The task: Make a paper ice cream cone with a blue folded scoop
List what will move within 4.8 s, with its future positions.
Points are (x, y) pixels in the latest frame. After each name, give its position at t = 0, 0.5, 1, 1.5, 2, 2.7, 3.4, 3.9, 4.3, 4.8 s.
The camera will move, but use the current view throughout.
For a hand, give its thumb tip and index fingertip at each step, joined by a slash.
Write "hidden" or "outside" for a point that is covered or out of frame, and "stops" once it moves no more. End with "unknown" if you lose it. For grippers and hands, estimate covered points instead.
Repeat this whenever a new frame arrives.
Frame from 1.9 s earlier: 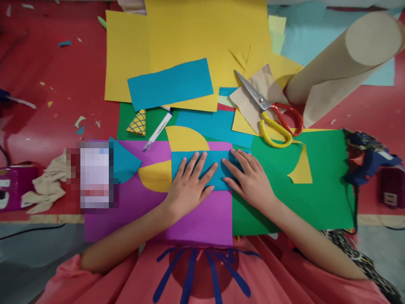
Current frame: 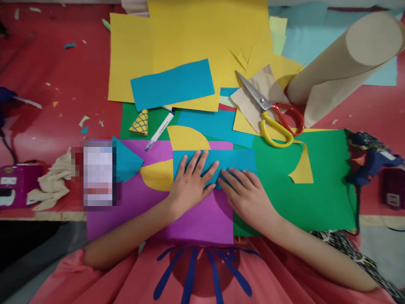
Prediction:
blue square folding paper: (215, 169) (213, 170) (213, 169) (214, 169) (214, 169) (214, 168) (213, 169) (213, 169) (221, 178) (224, 171)
right hand: (226, 190)/(217, 178) (224, 185)/(223, 162) (225, 185)/(223, 162) (244, 155)/(243, 146) (247, 149)/(245, 153) (227, 193)/(220, 187) (243, 203)/(234, 192) (260, 202)/(251, 192) (251, 186)/(254, 193) (238, 185)/(249, 190)

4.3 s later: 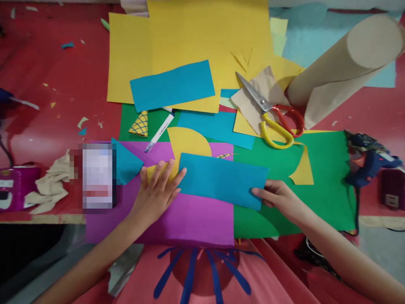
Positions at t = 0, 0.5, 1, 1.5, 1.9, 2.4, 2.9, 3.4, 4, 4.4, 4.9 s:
blue square folding paper: (222, 180) (226, 173) (228, 170) (215, 174) (214, 175) (214, 168) (215, 167) stops
left hand: (177, 188)/(186, 171) (209, 173)/(226, 158) (186, 185)/(193, 192) (173, 180)/(184, 172) (171, 182)/(183, 180) (178, 179)/(173, 188) (216, 191)/(225, 168) (217, 183)/(225, 162) (218, 181)/(225, 159) (218, 180)/(225, 158) unknown
right hand: (252, 189)/(255, 196) (239, 188)/(250, 192) (271, 172)/(275, 161) (266, 188)/(247, 180) (250, 188)/(234, 179) (249, 178)/(257, 190) (247, 177)/(255, 189) (231, 174)/(226, 157) (232, 170)/(227, 153) stops

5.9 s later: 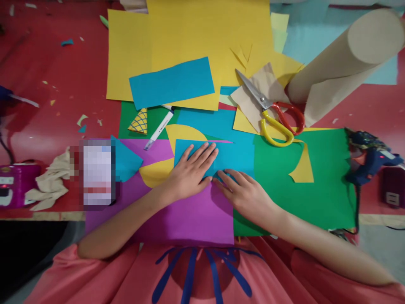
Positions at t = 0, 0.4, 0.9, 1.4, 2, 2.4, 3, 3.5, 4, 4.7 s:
blue square folding paper: (215, 161) (215, 161) (214, 162) (216, 161) (227, 172) (210, 176) (204, 189) (211, 170) (216, 168) (212, 165)
left hand: (212, 175)/(218, 151) (191, 174)/(199, 154) (171, 174)/(179, 156) (173, 175)/(175, 153) (186, 193)/(200, 195) (185, 197)/(197, 199) (180, 179)/(181, 192) (169, 187)/(183, 171) (188, 201)/(200, 185) (183, 186)/(183, 190)
right hand: (223, 190)/(216, 181) (245, 195)/(239, 186) (261, 197)/(253, 186) (257, 176)/(256, 163) (241, 216)/(230, 208) (222, 214)/(211, 193) (252, 188)/(232, 181) (250, 192)/(237, 185) (240, 197)/(226, 184) (239, 190)/(233, 188)

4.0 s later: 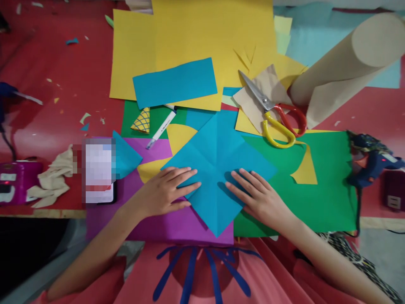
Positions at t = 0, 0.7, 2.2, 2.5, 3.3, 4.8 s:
blue square folding paper: (217, 169) (214, 166) (214, 160) stops
left hand: (189, 201)/(201, 185) (184, 186)/(184, 190) (213, 165)/(219, 148) (213, 164)/(220, 147) (213, 164)/(219, 146) (212, 164)/(215, 140)
right hand: (241, 198)/(227, 185) (241, 191)/(234, 189) (237, 154)/(225, 144) (237, 154)/(225, 144) (236, 154)/(225, 144) (278, 194)/(266, 179)

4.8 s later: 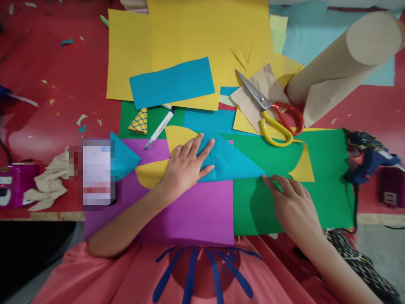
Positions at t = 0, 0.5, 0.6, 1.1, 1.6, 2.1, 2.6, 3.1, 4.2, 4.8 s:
blue square folding paper: (214, 160) (214, 159) (214, 159) (212, 159) (212, 159) (212, 159) (208, 167) (212, 168) (209, 160) (216, 140)
left hand: (211, 164)/(213, 140) (211, 163)/(213, 139) (211, 162)/(213, 140) (214, 206)/(214, 181) (181, 207)/(180, 184) (174, 212)/(166, 187) (182, 189)/(179, 165) (184, 178)/(179, 155) (165, 167)/(168, 172) (184, 157)/(176, 136)
right hand: (277, 192)/(264, 177) (228, 190)/(214, 177) (224, 189)/(212, 177) (228, 190)/(214, 176) (228, 190)/(214, 177) (246, 173)/(246, 153) (239, 178)/(234, 172) (238, 183)/(234, 174) (249, 152)/(255, 160) (249, 145)/(250, 132)

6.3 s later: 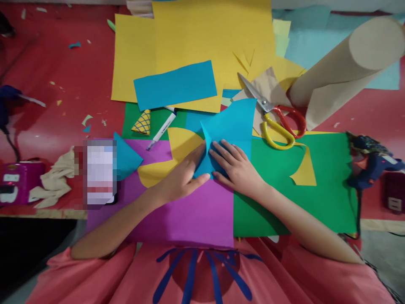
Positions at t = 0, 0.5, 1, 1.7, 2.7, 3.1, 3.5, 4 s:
blue square folding paper: (225, 141) (232, 154) (232, 152) (233, 151) (225, 156) stops
left hand: (209, 175)/(211, 147) (215, 178)/(215, 152) (206, 168)/(211, 156) (204, 182)/(210, 178) (179, 173)/(181, 171) (177, 171)/(179, 173) (205, 188)/(211, 177) (205, 185)/(212, 174)
right hand: (214, 173)/(209, 151) (224, 169)/(217, 157) (223, 169)/(216, 158) (215, 173)/(209, 155) (211, 173)/(213, 166) (211, 173)/(213, 166) (212, 171)/(215, 167) (227, 163)/(221, 163)

